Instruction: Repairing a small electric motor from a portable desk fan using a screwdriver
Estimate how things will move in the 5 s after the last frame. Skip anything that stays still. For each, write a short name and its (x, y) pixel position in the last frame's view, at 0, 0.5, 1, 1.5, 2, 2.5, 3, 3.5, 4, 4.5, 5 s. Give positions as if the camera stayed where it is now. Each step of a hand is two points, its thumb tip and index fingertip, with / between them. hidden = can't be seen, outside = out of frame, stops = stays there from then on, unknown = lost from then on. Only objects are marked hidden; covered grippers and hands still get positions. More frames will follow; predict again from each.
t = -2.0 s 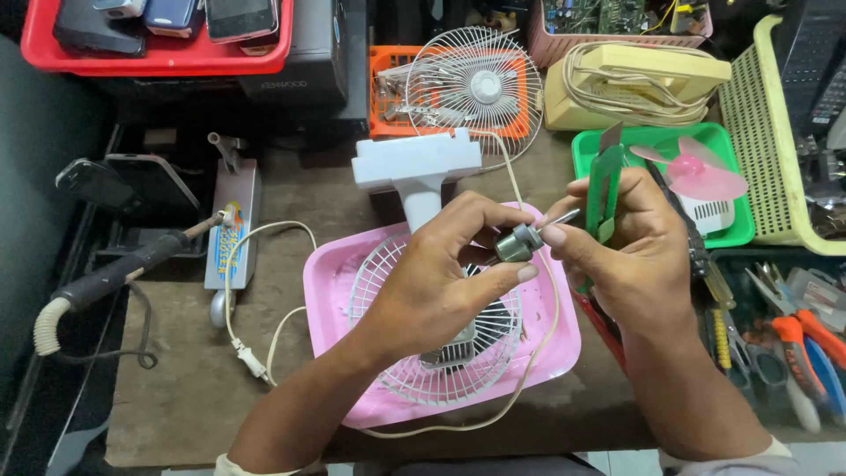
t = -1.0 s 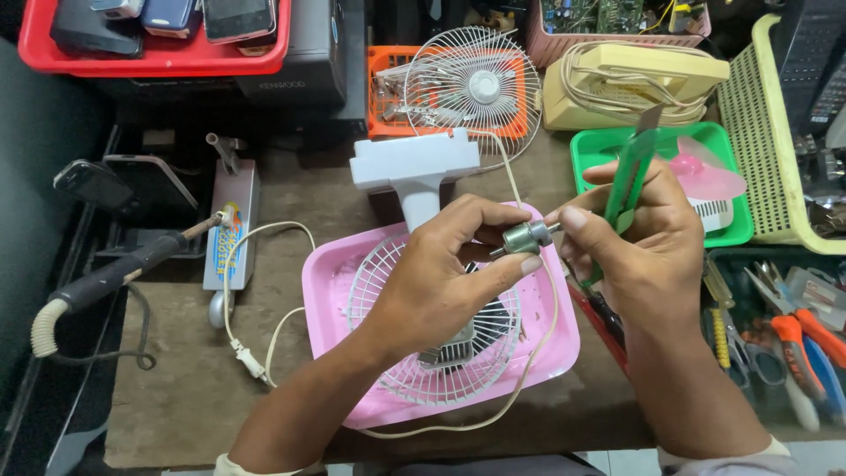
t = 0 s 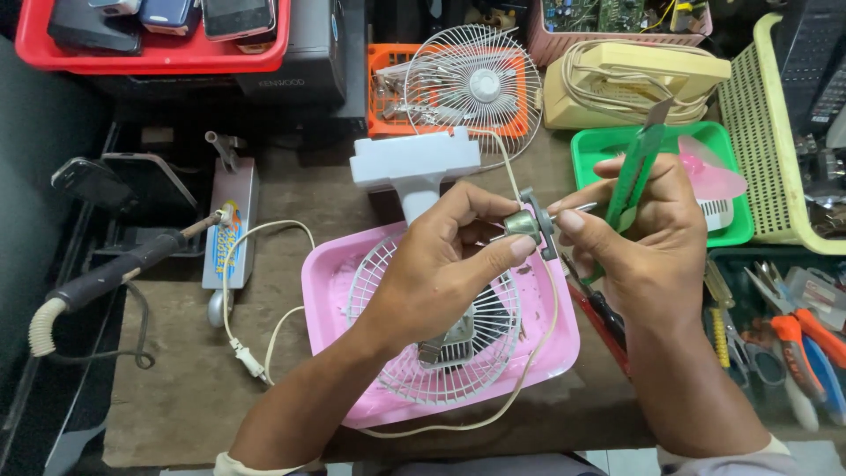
metal motor rotor with shaft and bracket: (526, 226) (522, 227) (518, 230) (478, 202) (473, 201) (476, 202) stops
green utility knife: (634, 177) (615, 176) (649, 167) (582, 184) (547, 200) (537, 211) (533, 208) (534, 205) (539, 198) (529, 209) (575, 197)
left hand: (529, 247)/(516, 220) (524, 250)/(511, 219) (525, 253)/(527, 213) (496, 224)/(475, 190) (493, 223)/(472, 191) (496, 224)/(475, 188) (484, 214)/(476, 193) (486, 215)/(476, 195) (497, 222)/(474, 194) (497, 229)/(470, 197) (496, 230)/(473, 203)
right hand: (567, 214)/(608, 177) (559, 218)/(595, 176) (585, 192)/(613, 172) (578, 223)/(592, 151) (560, 232)/(564, 173) (551, 244)/(546, 188) (548, 239)/(545, 188) (549, 232)/(547, 184) (553, 226)/(555, 177) (548, 236)/(541, 188) (571, 213)/(586, 162)

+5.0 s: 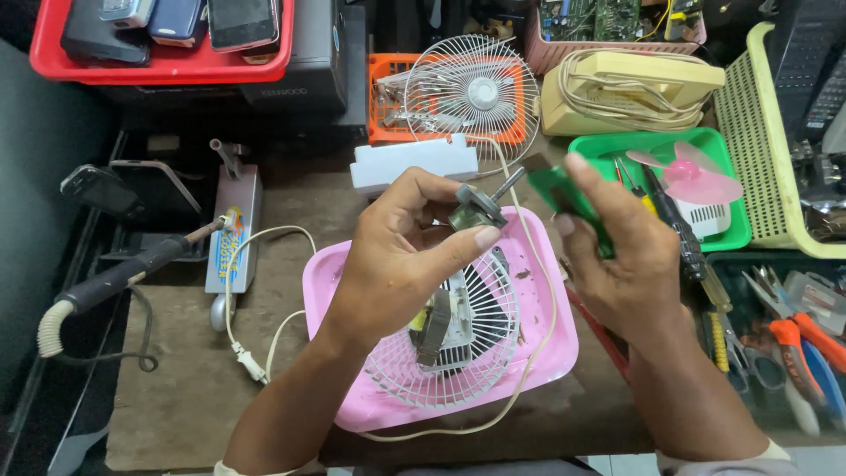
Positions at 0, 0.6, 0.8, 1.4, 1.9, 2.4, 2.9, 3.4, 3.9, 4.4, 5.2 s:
metal motor rotor with shaft and bracket: (473, 213) (518, 248) (519, 245) (528, 247) (524, 249) (536, 244) (522, 244) (504, 228) stops
green utility knife: (571, 202) (598, 192) (608, 193) (646, 181) (632, 174) (656, 170) (630, 176) (594, 205) (559, 213) (557, 212) (552, 213)
left hand: (493, 234)/(471, 208) (527, 268)/(527, 228) (521, 256)/(526, 220) (521, 251)/(518, 216) (503, 235)/(533, 228) (524, 254)/(553, 238) (509, 251)/(541, 207) (485, 232)/(513, 192) (481, 232)/(505, 218) (483, 231)/(503, 219) (496, 240)/(503, 217)
right hand: (567, 218)/(581, 168) (550, 236)/(572, 200) (550, 234)/(583, 201) (575, 210)/(623, 184) (565, 228)/(597, 169) (581, 218)/(616, 177) (624, 199)/(619, 173) (593, 229)/(601, 179) (586, 236)/(569, 196) (580, 234)/(570, 195) (577, 237)/(566, 198)

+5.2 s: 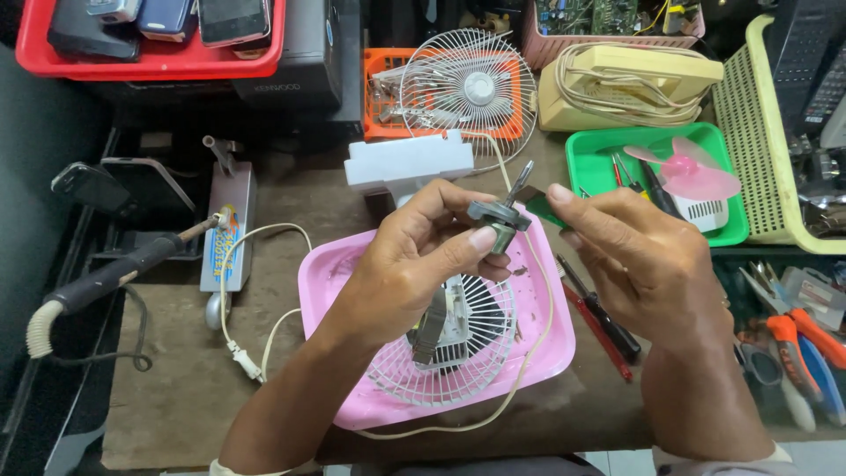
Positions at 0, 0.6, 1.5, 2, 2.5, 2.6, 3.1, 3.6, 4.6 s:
metal motor rotor with shaft and bracket: (497, 226) (495, 222) (492, 222) (490, 223) (507, 248) (513, 254) (507, 251) (483, 229) (483, 230)
green utility knife: (547, 210) (540, 211) (548, 200) (540, 212) (603, 193) (591, 202) (643, 179) (655, 152) (610, 184)
left hand: (490, 237)/(497, 214) (492, 238)/(494, 208) (487, 230)/(492, 207) (476, 224)/(496, 213) (492, 241)/(524, 224) (498, 245)/(531, 233) (509, 256)/(521, 253) (488, 239)/(504, 215) (487, 242)/(509, 212)
right hand: (573, 234)/(561, 195) (565, 236)/(549, 193) (572, 225)/(561, 182) (569, 234)/(553, 191) (558, 231)/(583, 190) (546, 240)/(562, 191) (582, 200)/(614, 178) (647, 182)/(661, 126) (611, 204)/(627, 192)

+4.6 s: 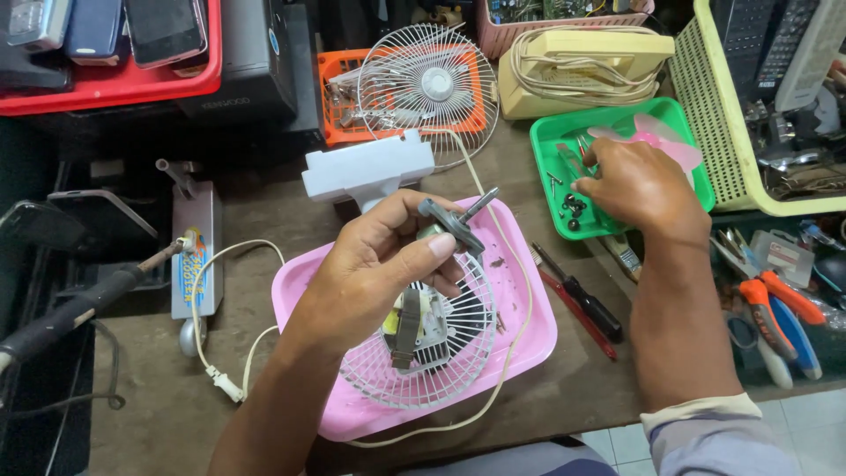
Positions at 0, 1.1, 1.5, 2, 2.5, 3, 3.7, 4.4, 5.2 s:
metal motor rotor with shaft and bracket: (444, 231) (475, 267) (481, 273) (487, 288) (487, 288) (484, 289) (456, 251) (466, 259) (476, 257)
green utility knife: (576, 168) (554, 181) stops
left hand: (448, 244)/(469, 211) (486, 286)/(493, 259) (502, 293)/(494, 276) (504, 309)/(498, 295) (505, 311)/(508, 296) (498, 308)/(517, 287) (467, 261)/(474, 260) (481, 272)/(494, 257) (480, 286)/(493, 246)
right hand: (580, 187)/(595, 174) (500, 324)/(477, 233) (492, 304)/(483, 236) (505, 328)/(492, 252) (503, 329)/(495, 251) (501, 331)/(493, 251) (566, 447)/(551, 426) (523, 268)/(514, 228) (525, 257)/(517, 233)

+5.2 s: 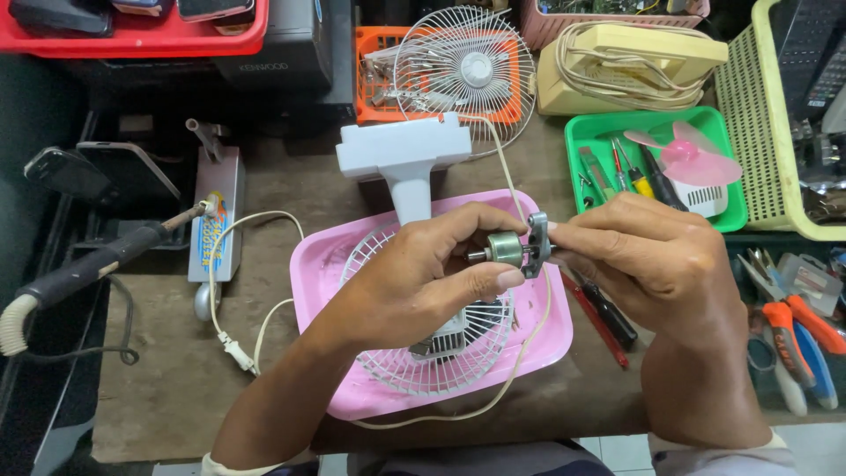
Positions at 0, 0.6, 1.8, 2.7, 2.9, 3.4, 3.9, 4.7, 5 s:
metal motor rotor with shaft and bracket: (510, 249) (510, 252) (509, 244) (510, 240) (510, 244) (527, 223) (523, 227) (510, 225) (510, 229)
left hand: (515, 278)/(530, 239) (515, 280)/(533, 240) (511, 273)/(527, 228) (514, 273)/(510, 225) (513, 281)/(514, 228) (419, 196)/(413, 236) (484, 239)/(497, 189) (503, 252)/(519, 202) (501, 253)/(519, 202)
right hand: (559, 254)/(555, 229) (558, 258)/(553, 233) (569, 253)/(556, 227) (553, 246)/(539, 225) (553, 244)/(549, 228) (576, 226)/(571, 213) (569, 232)/(568, 218) (559, 237)/(556, 209) (554, 246)/(559, 215)

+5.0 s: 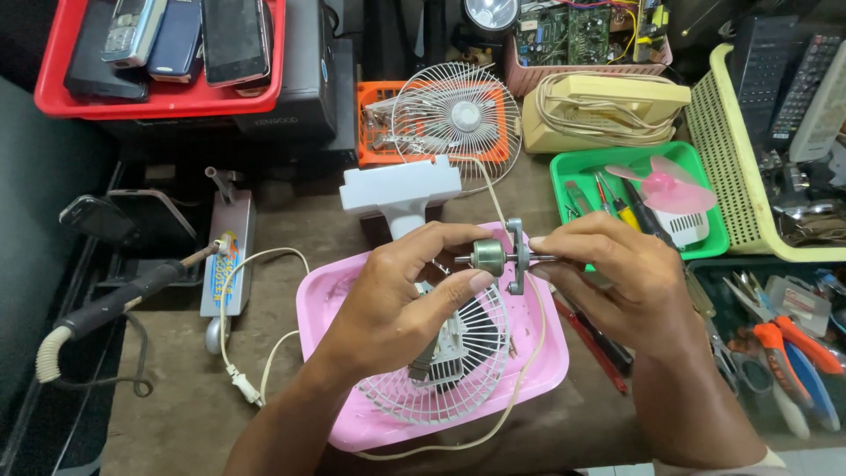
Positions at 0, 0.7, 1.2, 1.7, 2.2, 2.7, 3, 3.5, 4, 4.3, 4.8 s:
metal motor rotor with shaft and bracket: (494, 257) (500, 263) (501, 263) (516, 258) (507, 257) stops
left hand: (486, 277)/(501, 232) (492, 285)/(502, 243) (492, 286)/(503, 240) (488, 274)/(490, 259) (476, 264)/(478, 271) stops
right hand: (538, 271)/(539, 243) (538, 275)/(536, 243) (544, 273)/(536, 241) (561, 264)/(558, 245) (548, 266)/(546, 245) stops

